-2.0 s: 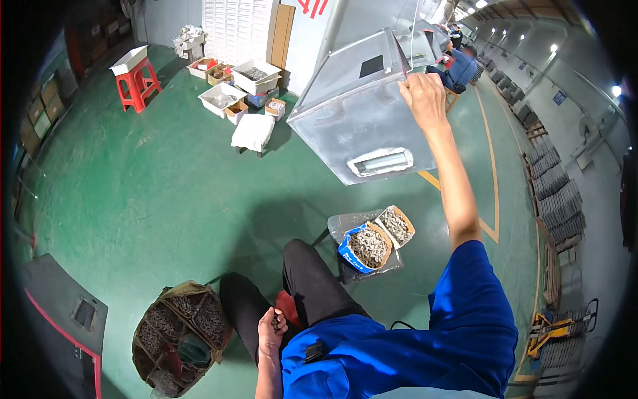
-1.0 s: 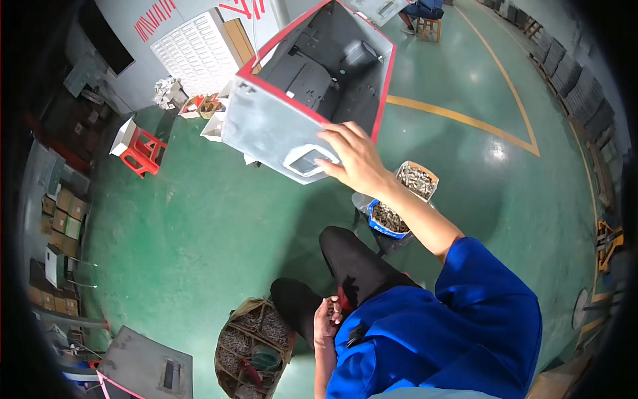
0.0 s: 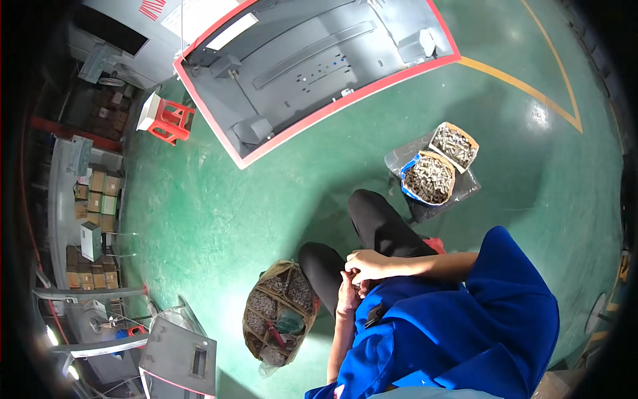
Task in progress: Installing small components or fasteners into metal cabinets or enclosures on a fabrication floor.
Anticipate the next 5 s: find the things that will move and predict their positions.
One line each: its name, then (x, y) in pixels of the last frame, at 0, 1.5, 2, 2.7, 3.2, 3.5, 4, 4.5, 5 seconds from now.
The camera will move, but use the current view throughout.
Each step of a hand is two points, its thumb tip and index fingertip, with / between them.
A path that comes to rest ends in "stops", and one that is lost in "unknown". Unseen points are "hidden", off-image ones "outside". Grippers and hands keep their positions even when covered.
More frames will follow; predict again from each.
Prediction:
left hand: (339, 271)/(361, 274) (350, 265)/(359, 268) (352, 250)/(362, 253) (357, 246)/(368, 250) (357, 247)/(368, 251) (351, 249)/(364, 250) (348, 251)/(360, 251) (348, 251)/(356, 255) (348, 251)/(356, 254)
right hand: (354, 281)/(354, 274) (358, 275)/(361, 271) (356, 270)/(360, 264) (363, 261)/(362, 256) (361, 261)/(361, 258) (359, 262)/(361, 257) (356, 261)/(357, 256) stops

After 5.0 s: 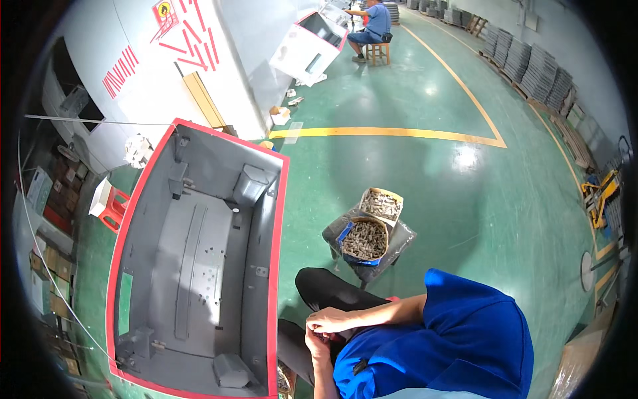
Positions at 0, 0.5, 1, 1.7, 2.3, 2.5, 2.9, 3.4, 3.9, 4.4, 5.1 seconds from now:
right hand: (315, 330)/(316, 326) (313, 330)/(316, 327) (318, 331)/(319, 326) (314, 324)/(315, 319) (312, 324)/(314, 318) (311, 322)/(312, 318) (312, 321)/(314, 317) (313, 322)/(313, 319) (214, 294)/(213, 289) (155, 327)/(150, 325) (153, 376)/(159, 365)

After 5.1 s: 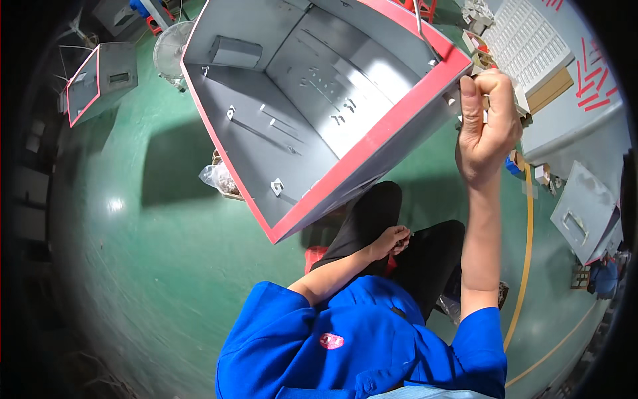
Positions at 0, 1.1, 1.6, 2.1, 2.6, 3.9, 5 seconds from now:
grey metal cabinet with red rim: (586, 211) (586, 211) (586, 211) (586, 211) (586, 211) (581, 204) (604, 139)
handful of small plug fasteners: (403, 240) (388, 242) (388, 240) (387, 241) (386, 239) (425, 217) (530, 119)
left hand: (409, 229)/(406, 238) (399, 227)/(399, 233) (397, 225)/(396, 234) (397, 221)/(399, 232) (395, 222)/(390, 232) (436, 202)/(428, 213) (533, 116)/(532, 121)
right hand: (457, 76)/(471, 94) (406, 233)/(408, 233) (436, 238)/(439, 237) (397, 232)/(402, 232) (416, 241)/(425, 226) (531, 230)/(536, 227) (602, 206)/(606, 199)

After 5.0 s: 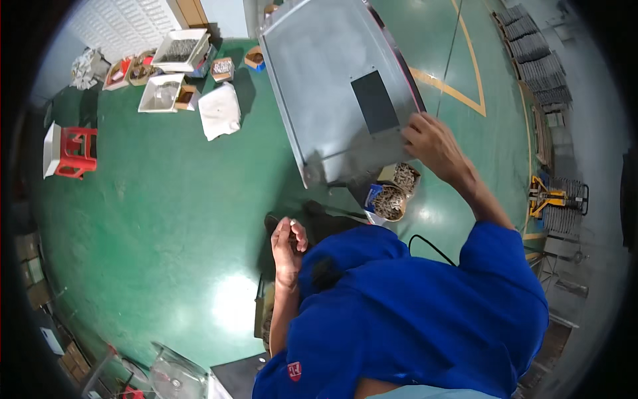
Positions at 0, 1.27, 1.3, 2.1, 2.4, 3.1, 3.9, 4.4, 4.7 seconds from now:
grey metal cabinet with red rim: (339, 90) (345, 204) stops
handful of small plug fasteners: (294, 237) (337, 244) (346, 249) (415, 250) (422, 235) (415, 247) (404, 245) (404, 240) (418, 227)
left hand: (284, 219)/(294, 231) (331, 227)/(331, 241) (344, 228)/(346, 242) (418, 232)/(424, 241) (420, 218)/(425, 218) (408, 233)/(410, 225) (396, 231)/(402, 227) (398, 226)/(405, 226) (414, 214)/(418, 211)
right hand: (409, 146)/(408, 138) (432, 211)/(433, 205) (420, 226)/(422, 219) (428, 234)/(430, 226) (440, 204)/(439, 198) (382, 181)/(380, 172) (376, 199)/(378, 189) (394, 171)/(392, 169) (392, 178)/(392, 175)

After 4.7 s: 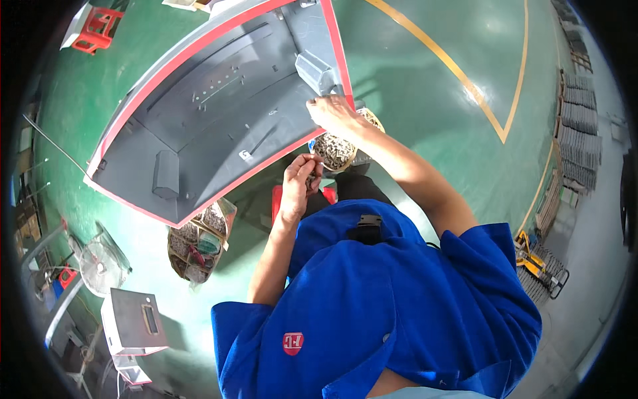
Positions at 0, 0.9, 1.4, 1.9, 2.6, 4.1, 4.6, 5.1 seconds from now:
handful of small plug fasteners: (310, 180) (441, 167) (379, 176) (376, 239) (374, 270) hidden (377, 368) (322, 395)
left hand: (311, 161)/(319, 160) (437, 138)/(442, 162) (357, 155)/(384, 161) (356, 230)/(371, 232) (358, 266)/(366, 267) (373, 321)/(374, 313) (365, 371)/(361, 370) (319, 396)/(311, 395)
right hand: (314, 113)/(316, 109) (447, 155)/(438, 150) (385, 169)/(379, 158) (380, 142)/(377, 139) (332, 140)/(326, 127) (395, 335)/(393, 330) (375, 381)/(375, 380) (317, 397)/(316, 398)

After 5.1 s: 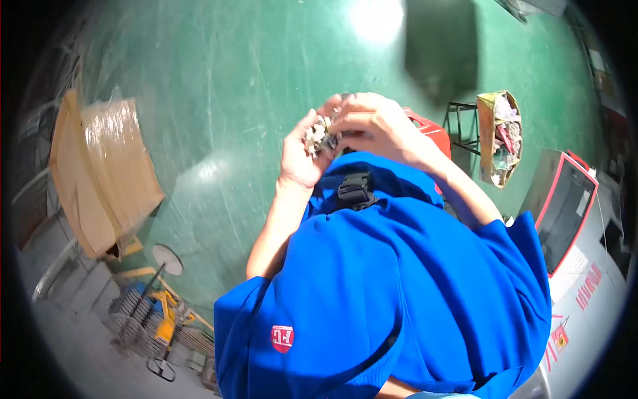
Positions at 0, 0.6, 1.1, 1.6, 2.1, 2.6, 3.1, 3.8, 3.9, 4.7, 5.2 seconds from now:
handful of small plug fasteners: (319, 138) outside hidden hidden hidden hidden hidden hidden hidden hidden hidden
left hand: (309, 112)/(337, 100) outside unknown
right hand: (348, 141)/(339, 128) outside unknown

